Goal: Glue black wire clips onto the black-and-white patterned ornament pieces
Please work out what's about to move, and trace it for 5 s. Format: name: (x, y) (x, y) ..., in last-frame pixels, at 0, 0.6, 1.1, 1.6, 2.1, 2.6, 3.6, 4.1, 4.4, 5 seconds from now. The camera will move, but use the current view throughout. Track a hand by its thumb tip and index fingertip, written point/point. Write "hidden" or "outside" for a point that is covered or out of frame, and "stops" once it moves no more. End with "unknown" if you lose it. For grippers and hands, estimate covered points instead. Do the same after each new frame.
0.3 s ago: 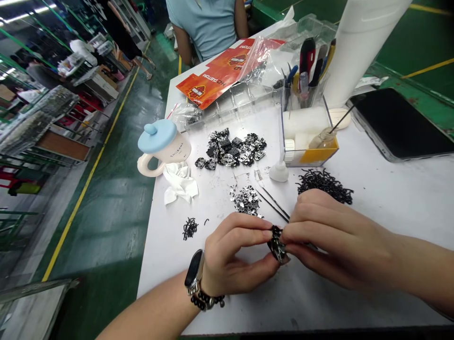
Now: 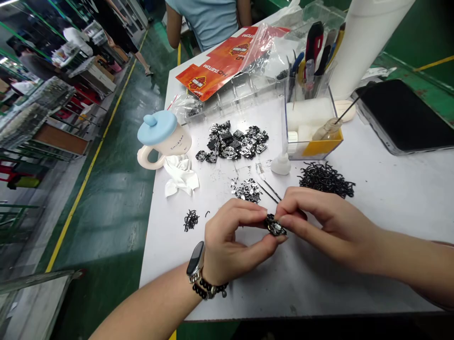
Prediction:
left hand: (279, 238)/(269, 219) (280, 236)/(269, 216) (283, 239)/(269, 217) (284, 237)/(269, 218) (283, 236)/(269, 217) (281, 235)/(268, 214) (284, 247)/(273, 223) (286, 251)/(276, 223) (286, 252)/(276, 223) (286, 254)/(278, 226)
right hand: (283, 219)/(285, 229) (275, 213)/(280, 225) (275, 213)/(277, 225) (277, 215)/(280, 223) (275, 214)/(282, 223) (274, 213)/(283, 222) (283, 228)/(289, 233) (285, 228)/(287, 233) (283, 229)/(288, 233) (279, 229)/(286, 233)

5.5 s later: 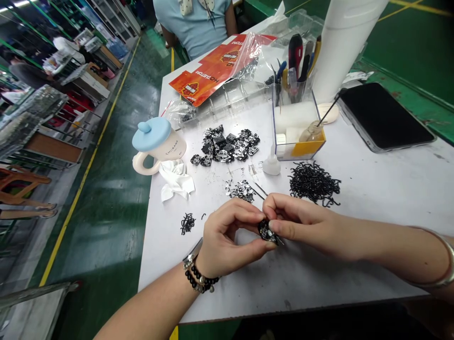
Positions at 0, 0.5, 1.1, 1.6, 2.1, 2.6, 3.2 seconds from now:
black-and-white patterned ornament piece: (269, 232) (269, 231) (267, 221) (269, 221) (270, 220) (270, 228) (266, 223)
left hand: (273, 248)/(266, 223) (273, 250)/(268, 221) (266, 232)/(266, 207) (264, 228)/(265, 207) (267, 226)/(266, 207) (269, 235)/(262, 218) (269, 232)/(257, 219)
right hand: (266, 222)/(278, 227) (268, 224)/(279, 220) (271, 217)/(271, 204) (277, 231)/(268, 211) (277, 226)/(270, 214) (279, 231)/(267, 222) (295, 211)/(284, 189)

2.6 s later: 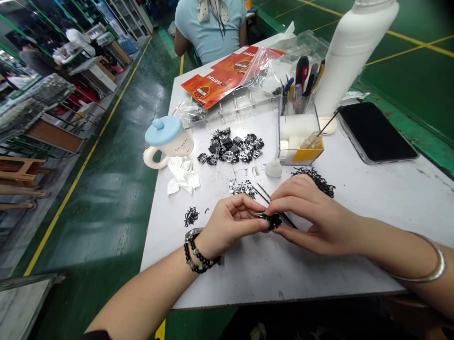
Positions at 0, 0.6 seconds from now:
right hand: (278, 224)/(269, 215) (294, 206)/(287, 186)

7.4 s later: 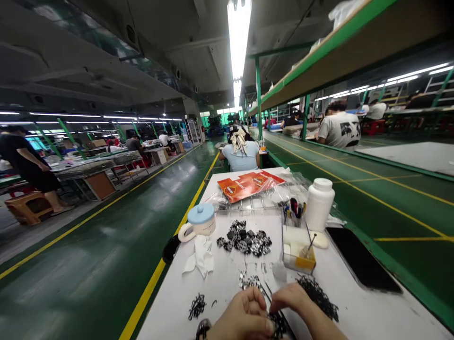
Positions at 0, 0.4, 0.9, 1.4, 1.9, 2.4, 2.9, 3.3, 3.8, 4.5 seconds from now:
black-and-white patterned ornament piece: (277, 324) (281, 321) (280, 325) (281, 328) (277, 312) outside outside outside outside outside
black-and-white patterned ornament piece: (228, 246) (228, 246) (228, 246) (228, 246) (228, 246) (228, 246) (228, 246) (230, 245) (228, 258) (230, 256)
left hand: (273, 329)/(261, 308) (274, 320)/(267, 305) (276, 323)/(268, 311) (276, 328)/(267, 312) (272, 319)/(268, 305) outside/(270, 329) outside outside outside outside

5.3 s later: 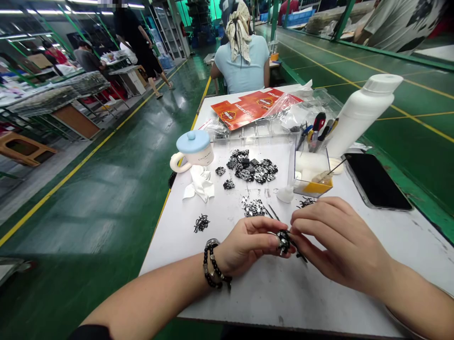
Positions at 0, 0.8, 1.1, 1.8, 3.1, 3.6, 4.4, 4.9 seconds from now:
black-and-white patterned ornament piece: (283, 243) (284, 246) (285, 251) (289, 261) (287, 257) (283, 238) (282, 235) (280, 233)
black wire clip: hidden hidden hidden hidden hidden (335, 238) (299, 239) (287, 233)
left hand: (282, 243)/(285, 229) (282, 246)/(287, 233) (281, 251)/(289, 236) (283, 266)/(292, 246) (277, 252)/(292, 243) (276, 236)/(287, 228) (278, 235)/(283, 225) (279, 234)/(282, 224)
right hand: (295, 231)/(293, 233) (298, 238)/(293, 245) (297, 242)/(295, 249) (302, 255)/(299, 260) (306, 262)/(281, 233) (336, 243)/(338, 242) (310, 236)/(309, 249) (295, 234)/(295, 245)

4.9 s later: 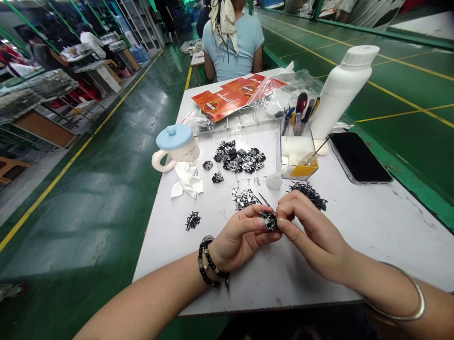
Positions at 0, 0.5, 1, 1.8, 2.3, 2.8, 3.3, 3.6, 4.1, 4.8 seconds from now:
black-and-white patterned ornament piece: (269, 221) (270, 221) (272, 221) (272, 219) (279, 224) (278, 238) (277, 240) (273, 235) (271, 229) (272, 228)
left hand: (268, 221)/(271, 211) (268, 220)/(271, 211) (270, 221)/(273, 213) (267, 219)/(272, 211) (270, 230)/(272, 206) (273, 245)/(291, 231) (272, 246)/(287, 236) (269, 240)/(281, 230) (268, 239)/(279, 230) (271, 243)/(278, 233)
right hand: (283, 219)/(284, 231) (285, 223)/(282, 229) (284, 223)/(284, 229) (290, 221)/(285, 220) (283, 232)/(281, 222) (280, 242)/(281, 237) (279, 241)/(279, 237) (286, 238)/(283, 233) (273, 242)/(274, 222) (275, 239)/(272, 223)

